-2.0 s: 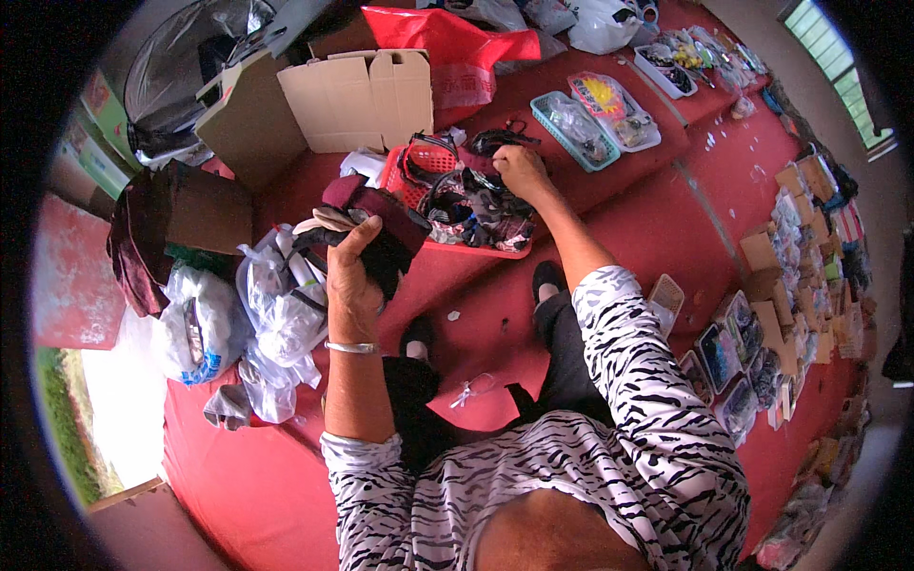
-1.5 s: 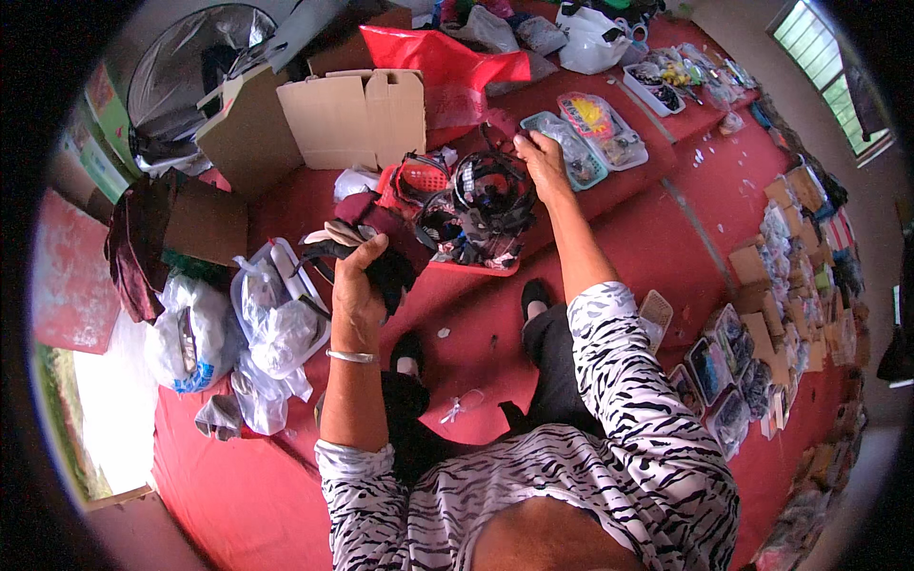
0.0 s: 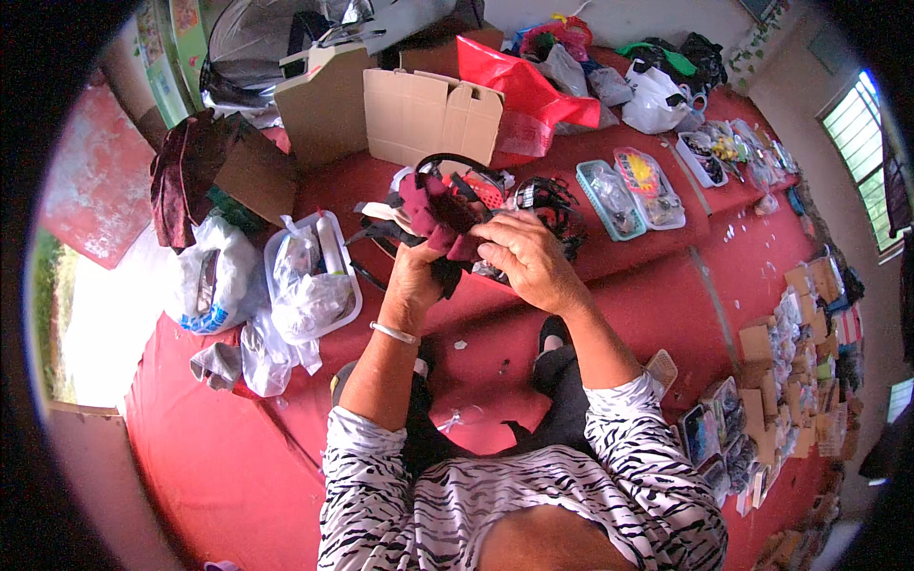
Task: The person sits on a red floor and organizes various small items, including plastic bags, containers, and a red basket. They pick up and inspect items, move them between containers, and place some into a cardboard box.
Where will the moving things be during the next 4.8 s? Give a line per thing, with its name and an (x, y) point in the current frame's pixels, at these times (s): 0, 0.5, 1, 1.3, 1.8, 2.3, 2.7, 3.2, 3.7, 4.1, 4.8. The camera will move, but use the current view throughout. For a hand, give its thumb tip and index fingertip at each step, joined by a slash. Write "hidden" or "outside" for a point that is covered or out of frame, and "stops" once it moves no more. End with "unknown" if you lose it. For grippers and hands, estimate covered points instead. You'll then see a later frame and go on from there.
bundle of maroon, black and beige headbands: (414, 221) (417, 219) (439, 217) (428, 223) (421, 233) (413, 237) (426, 238) (447, 247) (400, 233) (404, 236) (410, 236)
maroon bow headband: (440, 211) (465, 202) (540, 163) (471, 219) (441, 212) (454, 224) (484, 219) (478, 217) (424, 207) (424, 211) (430, 212)
gray polka-dot headband: hidden hidden hidden hidden hidden hidden hidden hidden (545, 208) (530, 199) (528, 194)
left hand: (450, 233)/(456, 206) (446, 238)/(448, 207) (483, 276)/(471, 251) (487, 276)/(472, 270) (445, 252)/(443, 217) (410, 250)/(417, 213) (466, 264)/(462, 238) (455, 242)/(463, 224) (401, 210)/(405, 203) (406, 212)/(406, 201) (419, 219)/(427, 206)
right hand: (489, 247)/(482, 230) (493, 225)/(499, 207) (566, 189)/(559, 181) (507, 237)/(505, 230) (475, 255)/(484, 239) (460, 291)/(463, 284) (465, 251)/(484, 240) (473, 237)/(480, 230) (543, 250)/(541, 238) (541, 221)/(544, 205) (537, 227)/(539, 205)

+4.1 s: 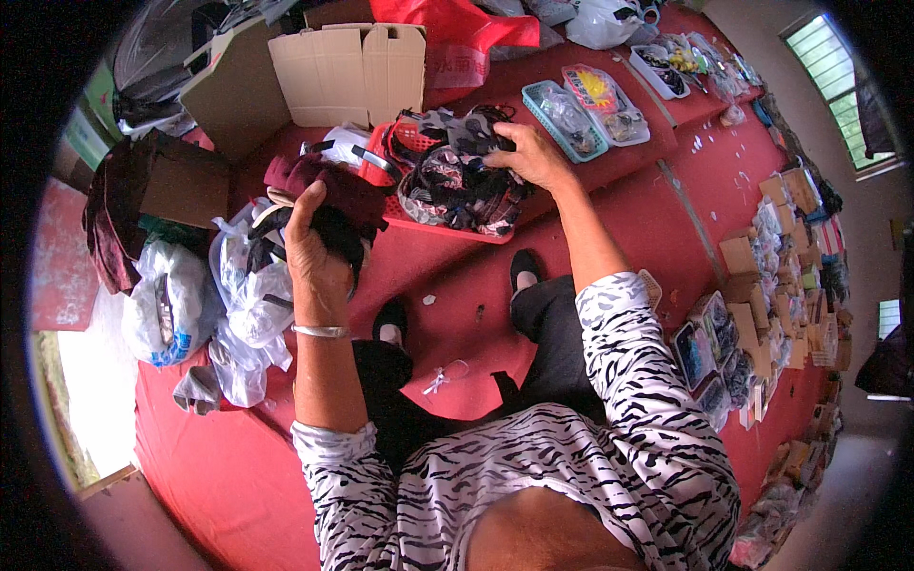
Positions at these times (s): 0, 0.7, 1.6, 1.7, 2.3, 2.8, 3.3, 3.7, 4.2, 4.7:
bundle of maroon, black and beige headbands: (326, 211) (332, 209) (323, 203) (338, 198) (340, 197) (384, 203) (410, 217) (376, 202) (382, 190) (396, 183)
maroon bow headband: (328, 183) (339, 180) (335, 174) (335, 173) (316, 191) (385, 200) (416, 193) (367, 187) hidden hidden
gray polka-dot headband: (471, 133) (469, 128) (384, 178) (383, 159) (374, 201) (413, 171) (462, 203) (402, 189) (359, 168) (389, 168)
left hand: (320, 184)/(321, 170) (338, 188)/(347, 169) (391, 211)/(398, 184) (372, 211)/(388, 188) (340, 238)/(380, 192) (410, 263)/(404, 199) (444, 230)/(441, 188) (390, 219)/(404, 208) (349, 207)/(357, 197) (340, 198)/(338, 191)
right hand: (488, 156)/(488, 137) (484, 163)/(482, 138) (430, 215)/(433, 182) (424, 208)/(427, 180) (414, 222)/(439, 203) (412, 170)/(411, 166) (451, 151)/(433, 160) (401, 249)/(398, 186) (381, 268)/(376, 210) (395, 243)/(403, 186)

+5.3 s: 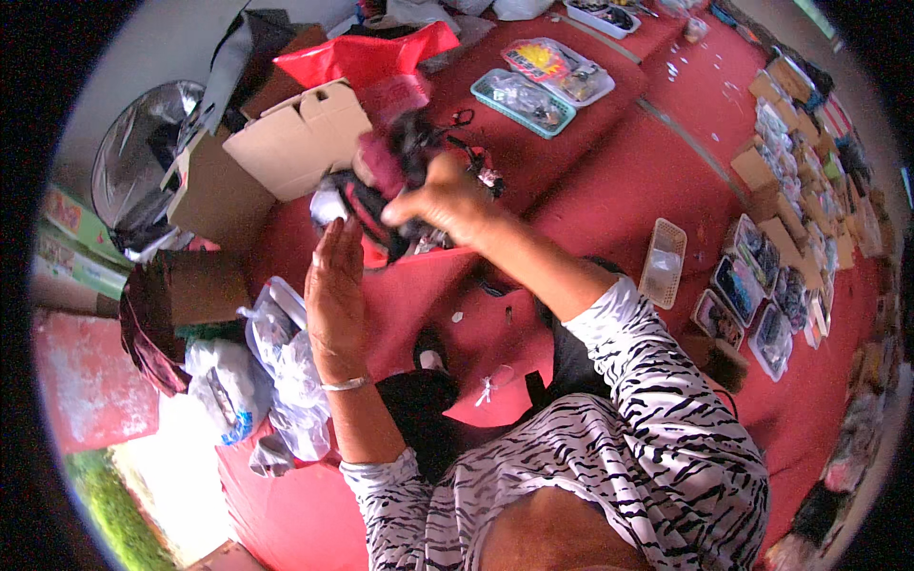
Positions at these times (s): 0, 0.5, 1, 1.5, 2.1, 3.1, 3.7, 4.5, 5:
bundle of maroon, black and beige headbands: (386, 171) (475, 120) (387, 183) (354, 258) (390, 235) (377, 246) (392, 257) (389, 258) (398, 259)
maroon bow headband: (378, 157) (387, 165) (397, 174) (371, 264) hidden (390, 266) hidden hidden (383, 295)
gray polka-dot headband: (411, 146) (527, 136) (421, 145) (387, 219) (353, 239) (416, 225) (404, 252) (398, 252) (394, 253)
left hand: (316, 251)/(339, 224) (304, 262)/(308, 252) (334, 236)/(374, 215) (309, 255)/(359, 217) (292, 270)/(308, 231) (347, 253)/(364, 213) (354, 263)/(365, 237) (376, 241)/(377, 223) (343, 264)/(385, 234)
right hand: (398, 220)/(401, 187) (507, 107)/(510, 98) (427, 230)/(408, 185) (408, 317)/(372, 248) (381, 316)/(352, 247) (440, 318)/(418, 290) (446, 332)/(397, 292) (387, 292)/(359, 236) (440, 336)/(398, 300)

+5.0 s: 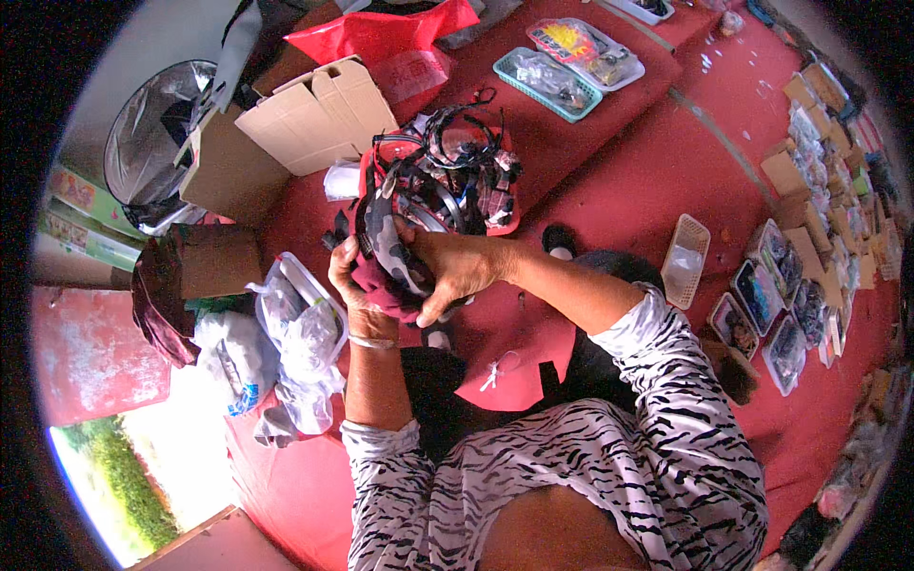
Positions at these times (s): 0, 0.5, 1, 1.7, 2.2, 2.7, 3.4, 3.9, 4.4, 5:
bundle of maroon, black and beige headbands: (386, 250) (366, 276) (447, 130) (565, 110) (528, 117) (512, 122) stops
maroon bow headband: (376, 283) (347, 290) (472, 106) hidden hidden hidden hidden hidden hidden hidden
gray polka-dot headband: (388, 240) (374, 262) (511, 92) hidden hidden hidden hidden hidden hidden hidden
bunch of thin black headbands: (460, 140) (460, 140) (460, 140) (460, 140) (460, 140) (447, 135) (518, 66) (511, 108) stops
bunch of wide gray lace headbands: (441, 196) (441, 196) (441, 196) (441, 196) (441, 196) (441, 196) (441, 196) (441, 196) (438, 190) (398, 153)
bunch of pale pink and blue headbands: hidden hidden hidden (448, 201) (448, 201) (448, 201) (448, 201) (448, 201) (428, 188) (404, 174)
left hand: (336, 250)/(379, 220) (300, 248)/(360, 229) (290, 249)/(316, 231) (344, 227)/(360, 222) (368, 231)/(381, 225) (343, 222)/(357, 215) (323, 234)/(332, 223) (319, 231)/(327, 219) (306, 243)/(313, 231) (306, 244)/(313, 232)
right hand: (432, 328)/(392, 288) (390, 347)/(362, 311) (474, 142)/(461, 100) (533, 136)/(545, 127) (517, 151)/(515, 144) (452, 159)/(464, 149) (529, 95)/(525, 86) (478, 180)/(447, 149) (476, 217)/(453, 204) (440, 171)/(431, 151)

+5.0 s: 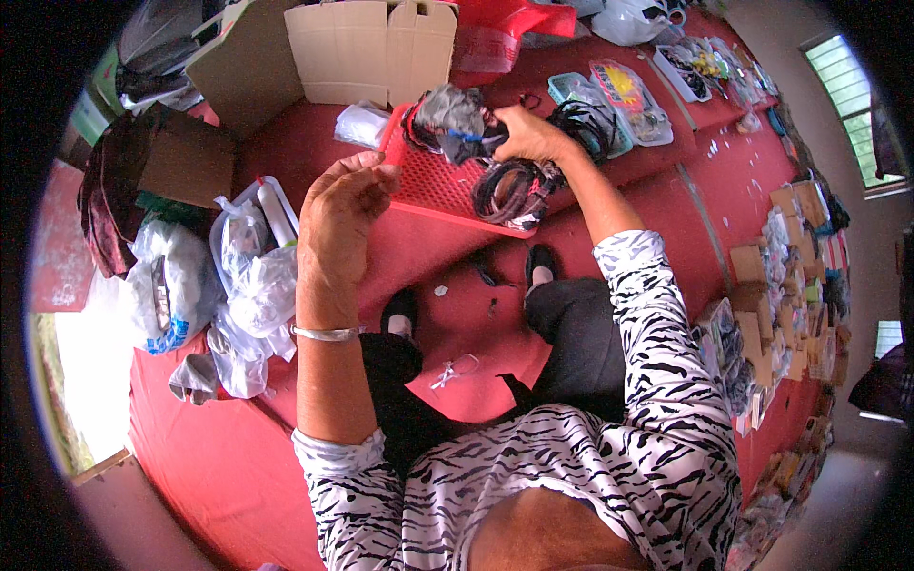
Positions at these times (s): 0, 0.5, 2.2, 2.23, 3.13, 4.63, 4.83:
bunch of wide gray lace headbands: (451, 120) (475, 50) (470, 170) (466, 172) (476, 161) (446, 199) (434, 180)
bunch of pale pink and blue headbands: (463, 143) (454, 98) (408, 215) (408, 226) (406, 183) (397, 182) (375, 173)
black headband with gray ornament: hidden hidden hidden hidden hidden (600, 122) (577, 121)
left hand: (362, 167)/(374, 158) (364, 162)/(387, 156) (454, 230)/(465, 177) (449, 240)/(465, 171) (459, 215)/(455, 176) (414, 195)/(426, 161) (399, 183)/(412, 155)
right hand: (499, 156)/(493, 133) (525, 125)/(501, 77) (506, 158)/(478, 142) (496, 164)/(468, 153) (501, 160)/(482, 151) (608, 80)/(607, 98) (566, 111)/(576, 112)

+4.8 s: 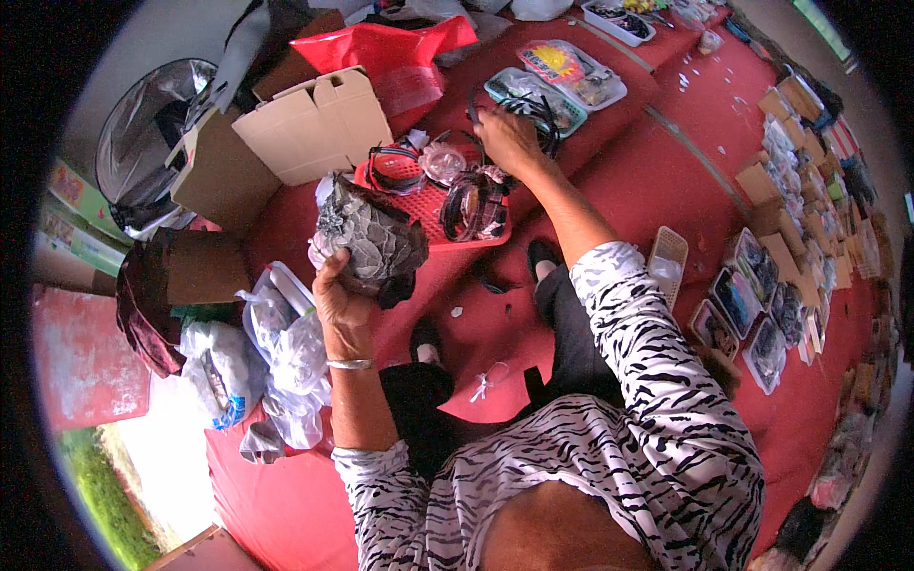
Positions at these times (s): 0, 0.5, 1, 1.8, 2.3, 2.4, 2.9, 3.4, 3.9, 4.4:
bunch of wide gray lace headbands: (371, 237) (385, 208) (414, 171) (404, 181) (414, 176) (402, 185) (465, 99) (461, 171) (468, 164) (468, 164)
bunch of pale pink and blue headbands: (323, 251) (329, 234) (332, 247) (345, 265) (367, 270) (367, 270) (380, 310) (378, 276) (400, 250) (424, 287)
left hand: (342, 252)/(352, 222) (386, 251)/(387, 244) (355, 244)/(367, 238) (330, 238)/(366, 230) (405, 278)/(412, 283) (407, 282)/(407, 280) (362, 268)/(376, 273) (373, 279)/(370, 246) (393, 247)/(398, 234) (411, 285)/(405, 256)
right hand: (473, 123)/(485, 118) (394, 239)/(384, 211) (442, 150)/(423, 137) (429, 157)/(406, 156) (442, 147)/(420, 140) (424, 174)/(401, 166) (488, 88)/(467, 87) (434, 167)/(442, 159) (558, 169)/(555, 165) (686, 355)/(687, 361)

